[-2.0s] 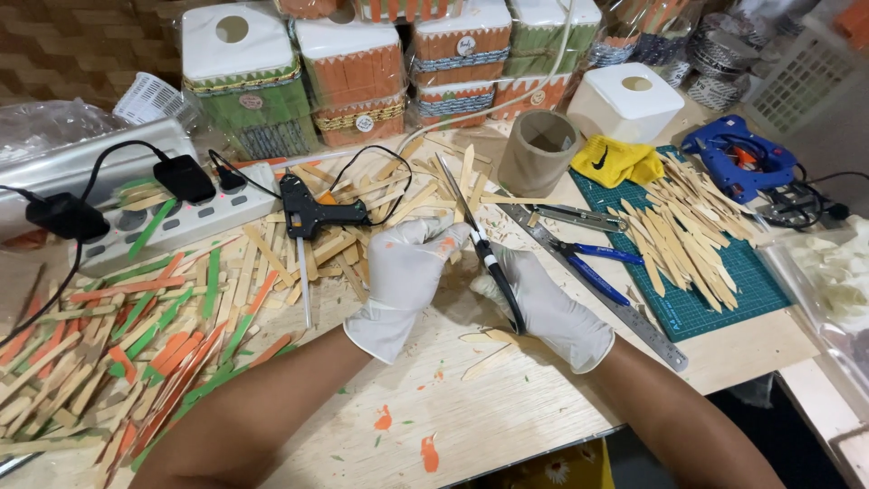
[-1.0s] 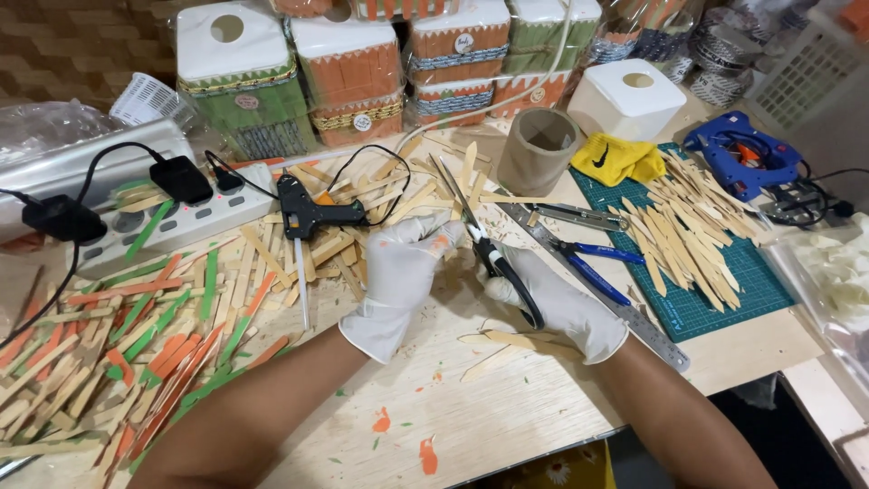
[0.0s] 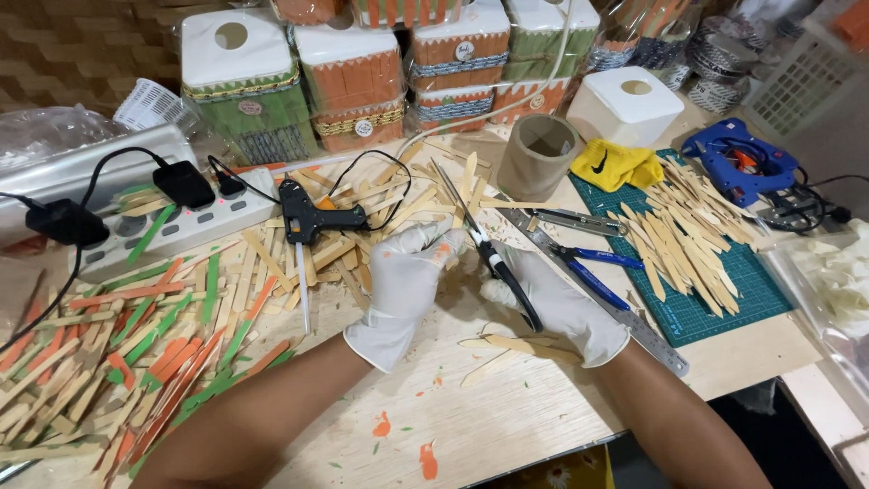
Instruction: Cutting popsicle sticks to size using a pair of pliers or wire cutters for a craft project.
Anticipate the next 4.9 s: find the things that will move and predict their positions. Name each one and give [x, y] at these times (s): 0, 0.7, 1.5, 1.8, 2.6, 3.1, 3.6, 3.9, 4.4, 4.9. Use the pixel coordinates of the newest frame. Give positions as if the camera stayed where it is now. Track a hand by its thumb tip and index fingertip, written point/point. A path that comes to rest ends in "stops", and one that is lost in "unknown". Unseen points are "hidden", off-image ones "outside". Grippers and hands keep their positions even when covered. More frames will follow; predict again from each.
black and white scissors: [483, 246] [484, 246] [482, 249] [481, 242] [473, 225] [456, 218] stops
blue-handled wire cutters: [581, 261] [581, 261] [581, 261] [581, 261] [581, 261] [581, 262] [533, 235] [505, 248] [502, 258] [511, 290]
plain wooden popsicle stick: [474, 202] [474, 203] [473, 205] [474, 202] [393, 190] [488, 231] [477, 221] [474, 217] [485, 230] [485, 229]
left hand: [464, 236]/[444, 220] [465, 235]/[448, 221] [469, 238]/[452, 225] [451, 236]/[441, 226] [405, 222]/[397, 221] [478, 268]/[468, 251] [472, 252]/[463, 238] [472, 247]/[463, 236] [488, 258]/[475, 245] [483, 259]/[472, 245]
right hand: [468, 289]/[478, 277] [447, 286]/[463, 282] [460, 283]/[472, 283] [470, 287]/[482, 282] [493, 258]/[507, 228] [560, 291]/[588, 262] [520, 241]/[523, 221] [499, 258]/[503, 240] [496, 266]/[499, 246] [505, 258]/[500, 255]

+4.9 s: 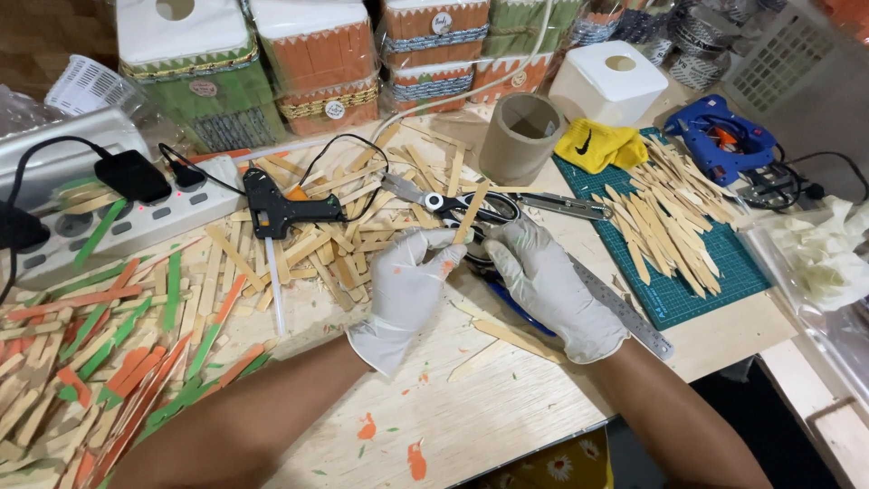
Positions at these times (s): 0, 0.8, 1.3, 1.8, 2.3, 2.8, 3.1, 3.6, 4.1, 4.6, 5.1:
blue-handled wire cutters: [500, 283] [543, 255] [500, 247] [499, 253] [496, 256] [497, 254] [499, 251] [499, 252] [491, 251] [491, 254] [501, 250]
right hand: [491, 245]/[485, 243] [531, 276]/[523, 258] [504, 266]/[488, 232] [497, 274]/[482, 247] [480, 270]/[472, 247] [478, 268]/[470, 243] [483, 262]/[475, 239] [488, 267]/[480, 245] [493, 264]/[481, 250] [493, 258]/[483, 271] [495, 256]/[481, 257]

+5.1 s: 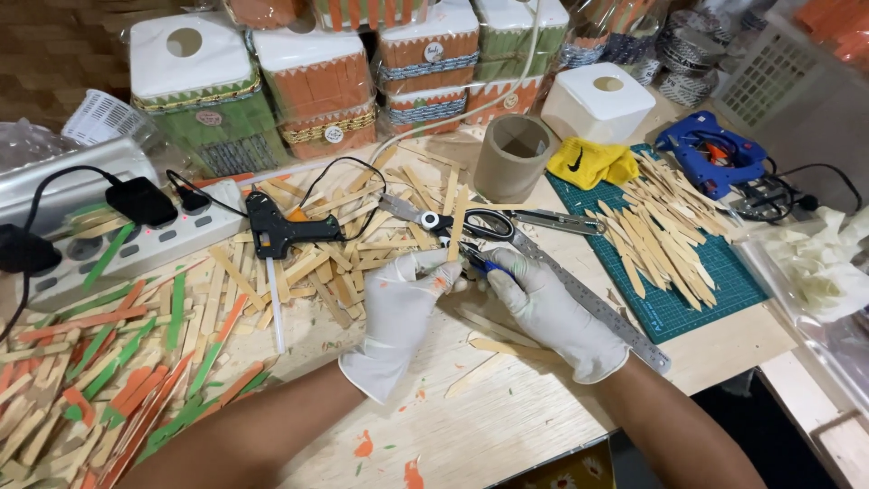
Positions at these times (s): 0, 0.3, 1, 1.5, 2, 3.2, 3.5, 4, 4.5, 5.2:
blue-handled wire cutters: [489, 268] [491, 272] [500, 271] [517, 248] [499, 246] [519, 276] [517, 281] [517, 238] [515, 266] [520, 255]
plain wooden popsicle stick: [458, 225] [467, 227] [465, 236] [453, 233] [471, 249] [489, 261] [489, 263] [482, 262] [477, 275] [483, 272]
left hand: [473, 266]/[458, 253] [487, 279]/[477, 266] [465, 276]/[461, 271] [460, 272]/[463, 267] [487, 282]/[473, 276] [490, 308]/[483, 304] [488, 304]/[477, 300] [474, 298]/[471, 281] [478, 296]/[468, 289] [480, 300]/[476, 274]
right hand: [486, 274]/[474, 274] [494, 269]/[493, 295] [502, 275]/[496, 284] [516, 257]/[523, 225] [473, 262]/[479, 269] [478, 276]/[489, 281] [484, 282]/[490, 280] [483, 252]/[494, 247] [460, 278]/[474, 259] [466, 270]/[486, 262]

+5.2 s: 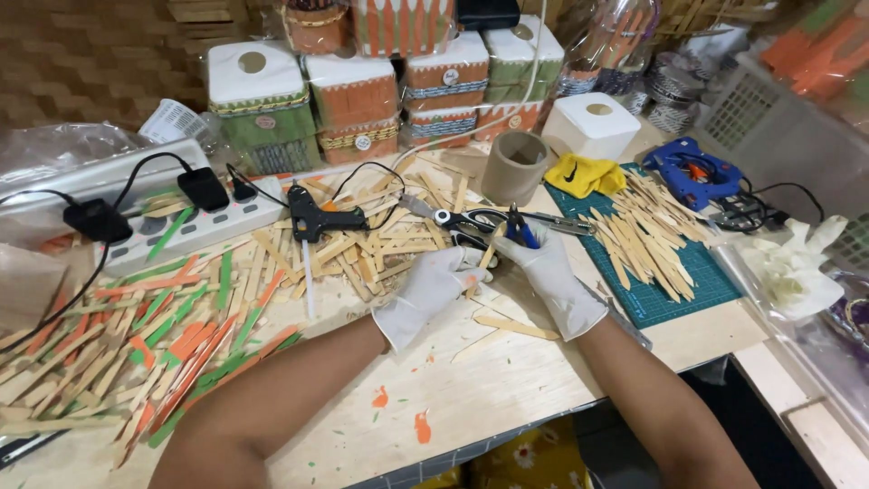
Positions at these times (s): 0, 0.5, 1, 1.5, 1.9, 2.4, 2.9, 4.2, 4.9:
blue-handled wire cutters: [519, 231] [489, 233] [491, 232] [493, 234] [493, 234] [486, 231] [487, 231] [477, 234] [512, 232]
plain wooden popsicle stick: [487, 254] [454, 206] [463, 219] [459, 211] [461, 213] [466, 219] [462, 217] [452, 244] [460, 240]
left hand: [484, 277]/[481, 256] [458, 235]/[451, 225] [468, 244]/[467, 237] [458, 238]/[458, 228] [462, 239]/[460, 230] [469, 243]/[463, 232] [482, 248]/[474, 238] [448, 226]/[441, 238] [459, 227]/[458, 231]
right hand: [473, 243]/[490, 237] [490, 239]/[486, 225] [480, 242]/[483, 229] [480, 248]/[494, 240] [480, 250]/[493, 244] [476, 249]/[488, 247] [482, 244]/[481, 237] [474, 254]/[479, 275] [495, 247]/[498, 229]

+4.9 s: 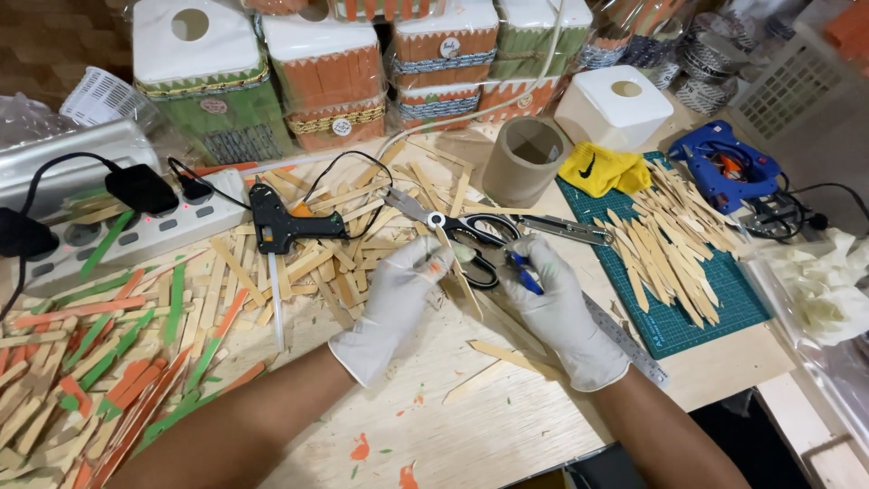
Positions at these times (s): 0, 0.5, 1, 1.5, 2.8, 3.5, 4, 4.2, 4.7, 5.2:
black and white scissors: [439, 223] [439, 223] [439, 223] [439, 223] [442, 225] [514, 195] [497, 254] [499, 248] [503, 248] [495, 247]
blue-handled wire cutters: [523, 272] [501, 282] [504, 286] [516, 275] [609, 275] stops
plain wooden popsicle stick: [458, 268] [473, 290] [479, 307] [489, 297] [464, 207] [390, 183] [442, 205] [452, 200] stops
left hand: [457, 253]/[456, 255] [480, 265]/[474, 272] [491, 291]/[473, 302] [486, 279]/[484, 261] [431, 245]/[432, 229] [391, 217]/[390, 201] [427, 249]/[423, 238] [432, 249]/[430, 245] [443, 261]/[434, 244] [439, 253]/[431, 239]
right hand: [499, 274]/[504, 254] [465, 290]/[468, 285] [475, 302]/[481, 301] [477, 296]/[497, 303] [477, 284]/[491, 236] [513, 264]/[523, 237] [502, 280]/[538, 251] [518, 272]/[551, 252] [524, 269]/[552, 259] [513, 283]/[544, 266]

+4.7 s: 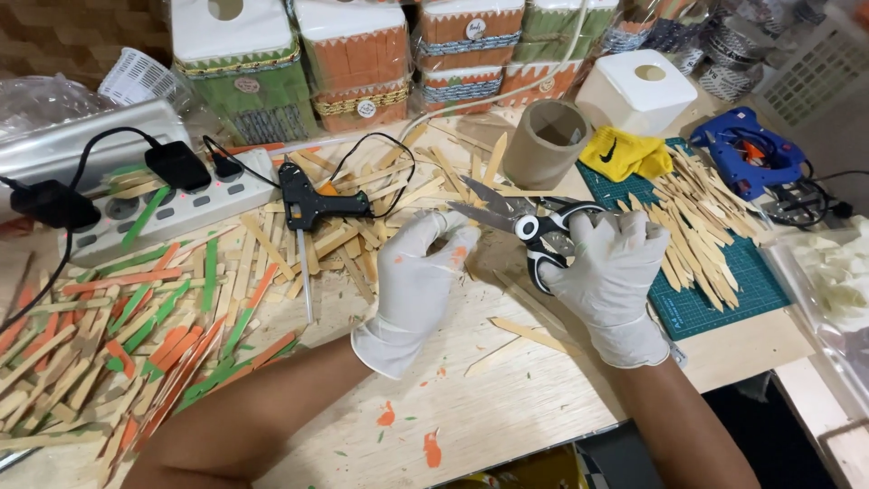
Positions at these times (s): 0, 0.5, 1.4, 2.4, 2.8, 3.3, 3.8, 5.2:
left hand: [474, 234]/[466, 218] [469, 227]/[462, 214] [465, 226]/[462, 214] [462, 222]/[458, 205] [463, 221]/[457, 214] [455, 213]/[451, 196] [471, 224]/[471, 213] [474, 227]/[465, 202]
right hand: [549, 248]/[578, 238] [537, 262]/[569, 245] [529, 257]/[556, 241] [530, 251]/[558, 247] [546, 243]/[573, 231] [543, 260]/[560, 228] [548, 263]/[577, 230] [543, 257]/[567, 241]

